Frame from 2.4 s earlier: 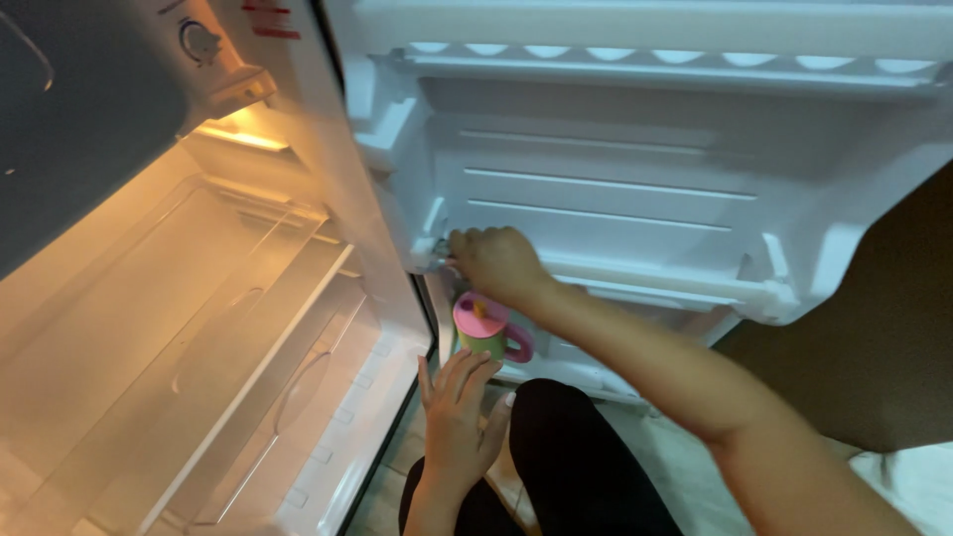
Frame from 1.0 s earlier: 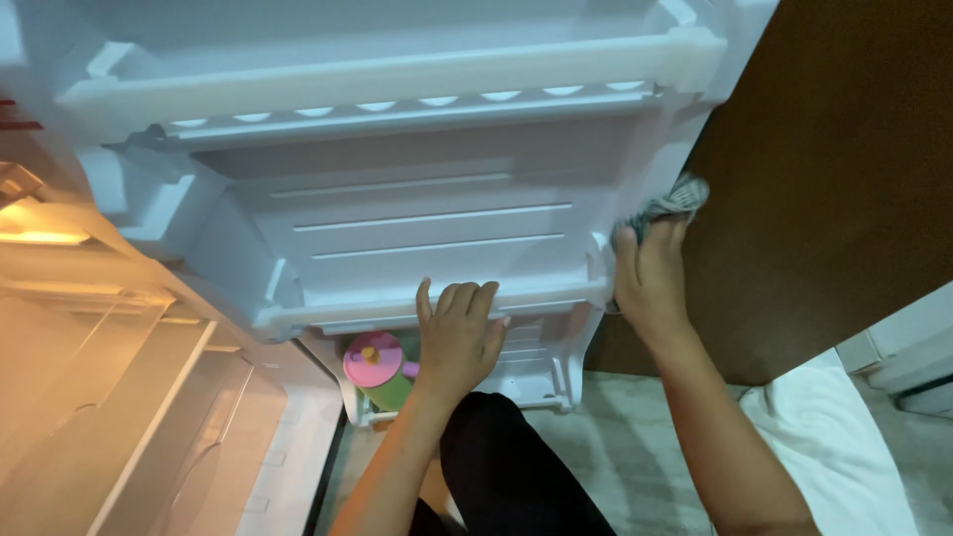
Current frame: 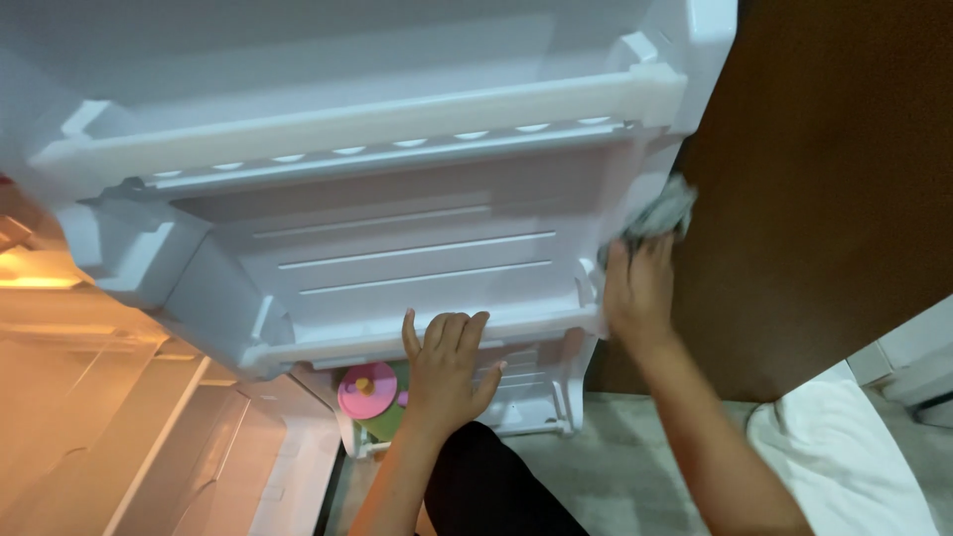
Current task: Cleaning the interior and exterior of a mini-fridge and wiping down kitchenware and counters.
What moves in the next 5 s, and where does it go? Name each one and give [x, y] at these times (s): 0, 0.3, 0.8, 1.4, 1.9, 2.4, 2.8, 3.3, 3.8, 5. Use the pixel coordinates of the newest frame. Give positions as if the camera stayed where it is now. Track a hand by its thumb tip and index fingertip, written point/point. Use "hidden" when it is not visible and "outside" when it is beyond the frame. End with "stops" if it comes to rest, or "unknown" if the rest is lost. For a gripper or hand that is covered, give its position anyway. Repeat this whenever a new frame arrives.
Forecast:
checkered cleaning cloth: [658, 214] [737, 2] [663, 21] [287, 130] outside outside outside outside [85, 246] [497, 340]
left hand: [499, 365]/[480, 315] [497, 368]/[478, 316] [493, 373]/[475, 320] [487, 377]/[472, 323] [474, 370]/[460, 312] [484, 390]/[452, 325] [452, 419]/[436, 351] [356, 473]/[331, 427] [333, 513]/[310, 480] [340, 514]/[320, 485]
right hand: [615, 245]/[624, 215] [654, 73]/[691, 5] [602, 101]/[616, 74] [186, 165]/[207, 125] [534, 29]/[561, 32] outside outside outside [100, 319]/[65, 271] [481, 384]/[478, 361]

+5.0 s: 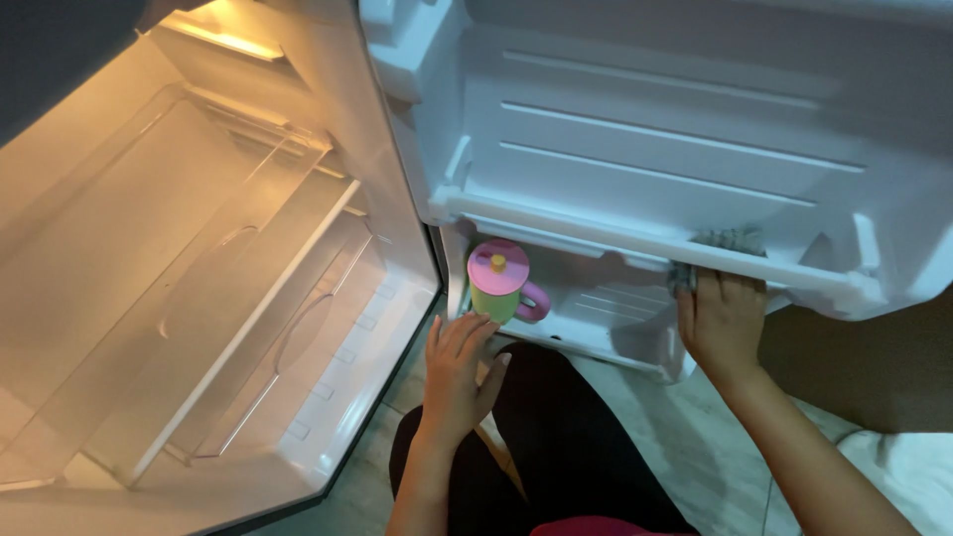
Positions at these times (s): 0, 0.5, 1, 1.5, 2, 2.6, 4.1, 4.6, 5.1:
checkered cleaning cloth: [721, 250] [500, 192] [773, 254] [732, 237] [716, 225] outside [894, 328] [752, 348] [811, 320]
left hand: [505, 357]/[496, 324] [498, 358]/[489, 326] [556, 356]/[554, 327] [584, 359]/[583, 333] [632, 366]/[638, 340] [779, 325]/[790, 291] [774, 317]/[783, 251] [763, 320]/[770, 258] [689, 356]/[695, 320]
right hand: [675, 291]/[684, 265] [482, 251]/[487, 238] [719, 281]/[731, 265] [713, 273]/[702, 253] [698, 260]/[692, 241] outside [835, 314]/[874, 296] [710, 342]/[753, 343] [771, 303]/[823, 295]

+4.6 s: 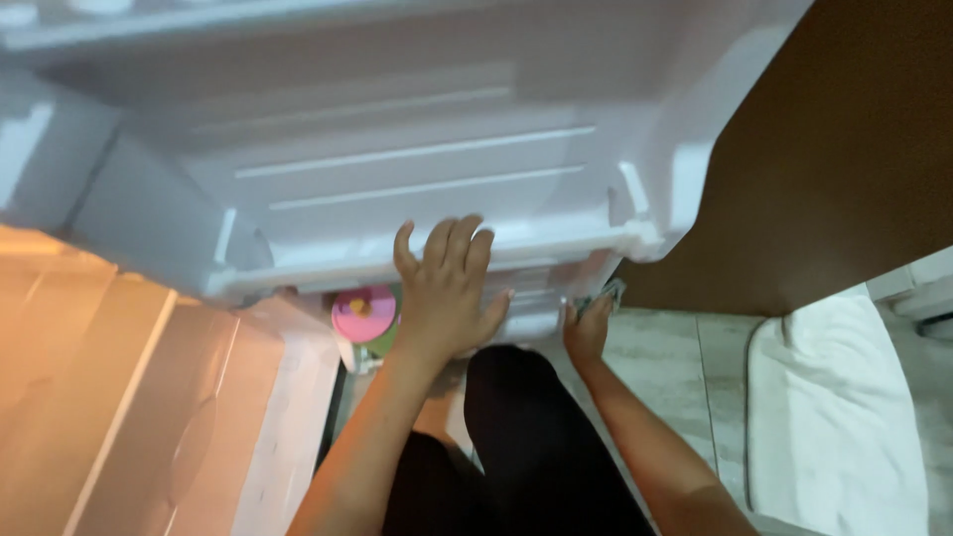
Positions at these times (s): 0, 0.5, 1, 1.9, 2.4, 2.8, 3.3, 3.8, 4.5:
checkered cleaning cloth: [605, 295] [611, 263] [515, 269] [493, 281] [495, 262] [477, 300] [535, 295] [553, 270] [532, 309]
left hand: [506, 295]/[482, 238] [444, 355]/[419, 324] [384, 403]/[357, 374] [376, 411]/[363, 395] [393, 402]/[381, 389] [393, 411]/[379, 392] [388, 407]/[374, 395] [392, 400]/[384, 386] [392, 412]/[380, 396]
right hand: [568, 302]/[606, 289] [576, 257]/[611, 236] [491, 278]/[479, 256] [516, 296]/[497, 289] [500, 284]/[497, 278] [502, 306]/[487, 301] [557, 296]/[557, 292] [568, 296]/[556, 285] [531, 308]/[539, 307]

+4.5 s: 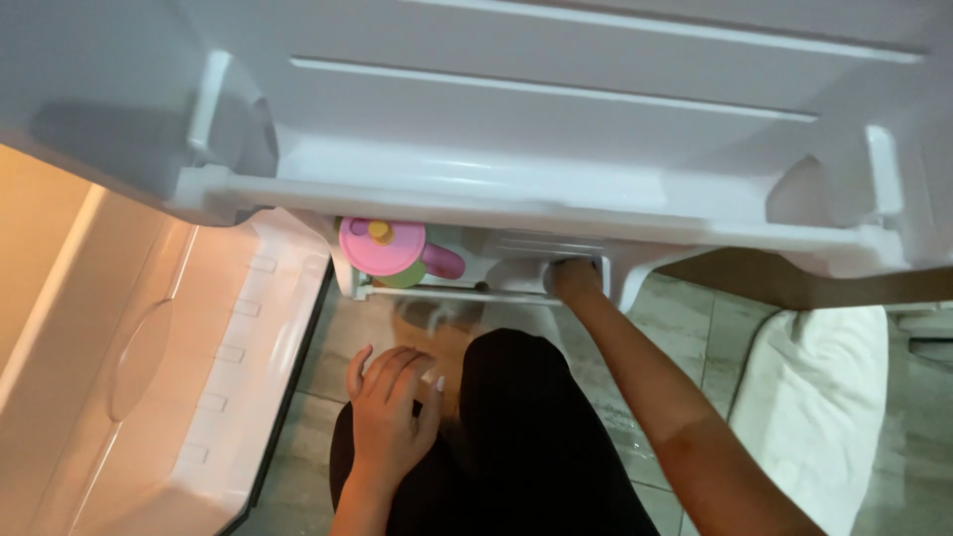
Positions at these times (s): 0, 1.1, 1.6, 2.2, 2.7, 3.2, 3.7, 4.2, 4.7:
checkered cleaning cloth: [554, 277] [559, 265] [500, 251] [718, 255] [679, 274] [674, 277] [611, 339] [505, 246] outside
left hand: [437, 381]/[428, 361] [442, 390]/[435, 369] [465, 388]/[461, 367] [506, 382]/[506, 363] [520, 389]/[522, 369] [516, 392]/[518, 372] [469, 416]/[464, 395] outside outside
right hand: [554, 276]/[561, 276] [553, 284]/[541, 258] [523, 280]/[490, 257] [673, 258]/[664, 248] [662, 265]/[689, 264] [653, 263]/[706, 267] [606, 338]/[629, 328] [476, 273]/[477, 254] outside

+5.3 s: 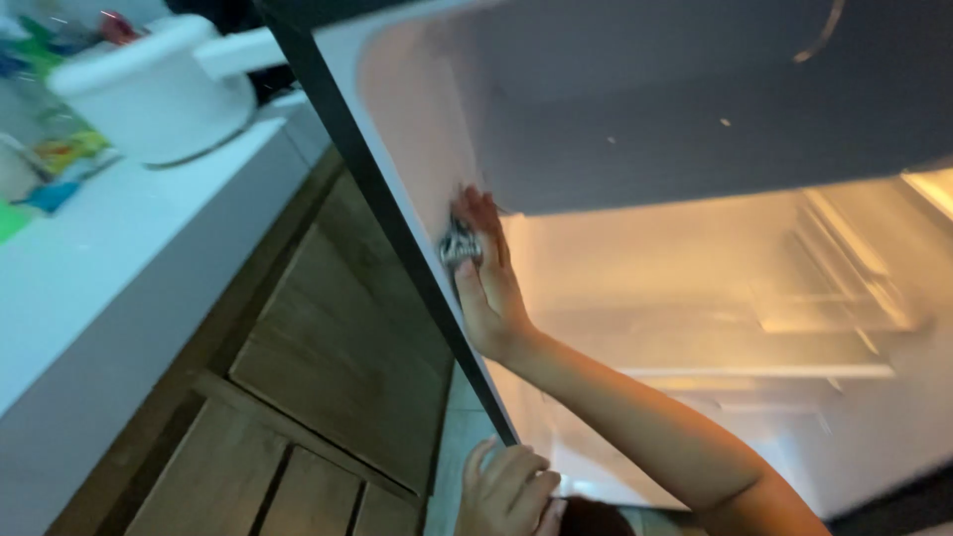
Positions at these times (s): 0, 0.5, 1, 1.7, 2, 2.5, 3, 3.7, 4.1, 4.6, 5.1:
checkered cleaning cloth: [460, 244] [493, 237] [478, 263] [492, 99] [532, 285] [543, 306] [552, 322] [544, 375] [660, 341] [569, 348] [828, 412]
left hand: [555, 499]/[547, 478] [619, 437]/[613, 418] [642, 424]/[626, 404] [702, 437]/[689, 411] [688, 441]/[666, 410] [718, 450]/[695, 417] [718, 466]/[690, 436] [697, 490]/[679, 453] [658, 497]/[646, 460] [661, 486]/[650, 454] [670, 441]/[657, 393]
right hand: [463, 251]/[457, 195] [499, 242]/[492, 180] [468, 266]/[488, 202] [479, 137]/[499, 90] [525, 314]/[532, 257] [548, 322]/[548, 276] [552, 339]/[556, 294] [546, 386]/[542, 354] [665, 358]/[652, 345] [581, 357]/[574, 339] [868, 402]/[855, 377]

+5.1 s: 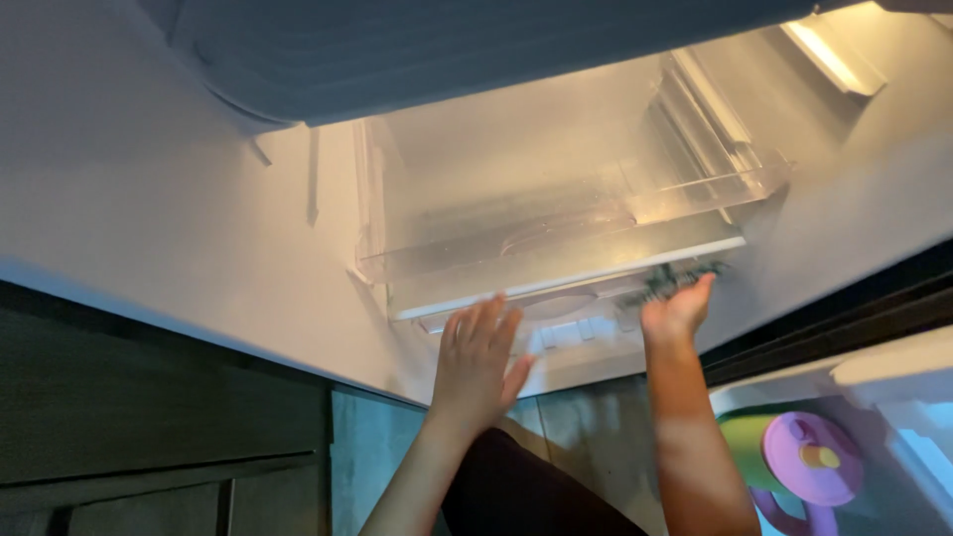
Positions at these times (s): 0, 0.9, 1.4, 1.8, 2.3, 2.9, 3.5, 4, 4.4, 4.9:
checkered cleaning cloth: [675, 278] [562, 178] [600, 209] [425, 259] [451, 283] [488, 251] [592, 248] [631, 276] [600, 300] [601, 332]
clear plastic crisper drawer: [557, 304] [557, 304] [557, 304] [557, 304] [557, 304] [557, 304] [557, 304] [557, 304] [569, 294] [584, 312]
left hand: [529, 362]/[514, 314] [542, 324]/[498, 269] [543, 317]/[500, 267] [543, 316]/[505, 274] [537, 322]/[502, 279] [520, 357]/[499, 314] [514, 362]/[498, 328] [525, 364]/[510, 331] [536, 355]/[521, 324] [547, 332]/[534, 308]
right hand: [709, 266]/[701, 240] [582, 203]/[551, 198] [646, 203]/[607, 179] [492, 239]/[483, 230] [507, 270]/[491, 262] [495, 276]/[497, 272] [561, 277]/[559, 259] [621, 281]/[637, 274] [624, 298]/[598, 280] [638, 318]/[606, 306]

